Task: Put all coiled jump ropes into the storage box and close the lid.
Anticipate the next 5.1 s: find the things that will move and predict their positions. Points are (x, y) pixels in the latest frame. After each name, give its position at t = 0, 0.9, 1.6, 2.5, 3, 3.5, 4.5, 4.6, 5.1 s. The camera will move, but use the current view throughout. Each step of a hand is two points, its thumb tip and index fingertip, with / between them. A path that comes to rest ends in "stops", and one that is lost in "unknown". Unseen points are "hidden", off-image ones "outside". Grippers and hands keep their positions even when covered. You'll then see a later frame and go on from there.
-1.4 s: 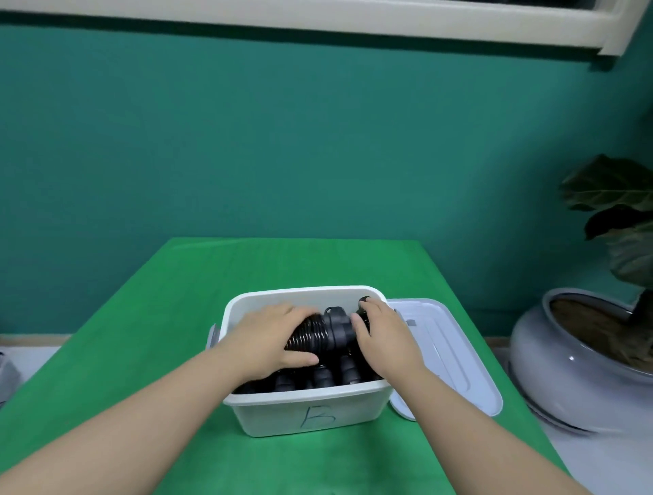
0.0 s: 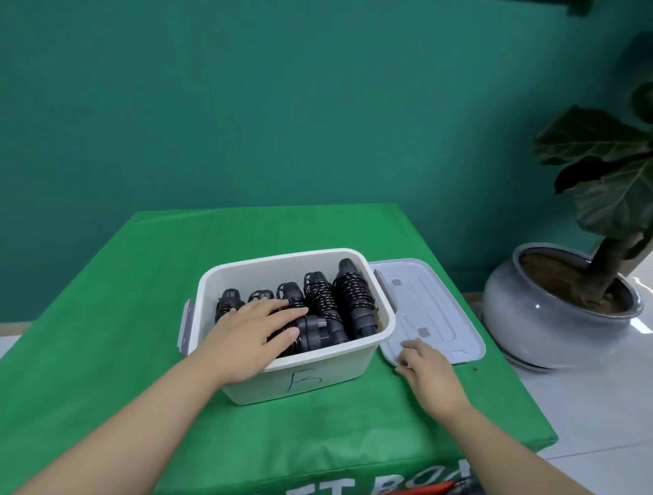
pale lavender plastic lid with gray handle: (424, 311) (281, 202) (286, 249) (294, 298) (294, 299) (295, 296) (285, 302) stops
left hand: (299, 330)/(308, 305) (236, 235)/(151, 185) (185, 217)/(177, 208) (218, 304)/(200, 283) (219, 307)/(202, 285) (218, 300)/(242, 249) (363, 286)/(361, 260) (362, 285)/(361, 260) (344, 276)/(349, 249)
right hand: (398, 367)/(405, 370) (381, 228)/(368, 231) (362, 231)/(378, 200) (353, 268)/(384, 264) (361, 270)/(377, 292) (359, 274)/(378, 279) (365, 280)/(368, 274) (366, 280)/(371, 265) (353, 280)/(368, 258)

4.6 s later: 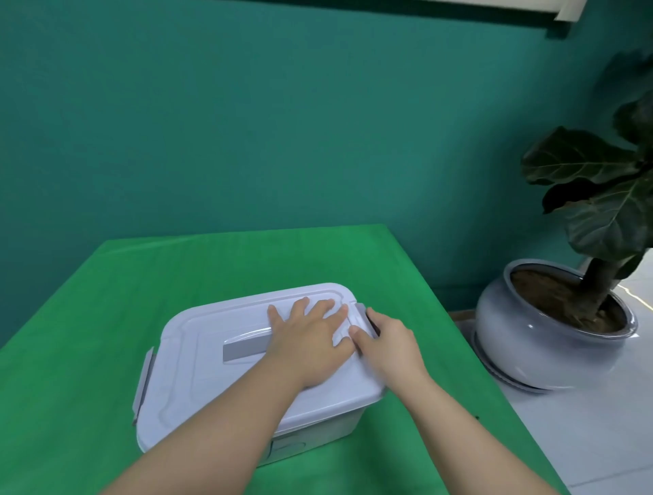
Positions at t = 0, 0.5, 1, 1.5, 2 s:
left hand: (349, 332)/(347, 300) (328, 322)/(333, 288) (181, 363)/(127, 354) (180, 386)/(179, 368) (173, 375)/(177, 363)
right hand: (353, 324)/(359, 304) (339, 326)/(356, 297) (174, 362)/(174, 330) (178, 369)/(167, 343) (228, 325)/(227, 300)

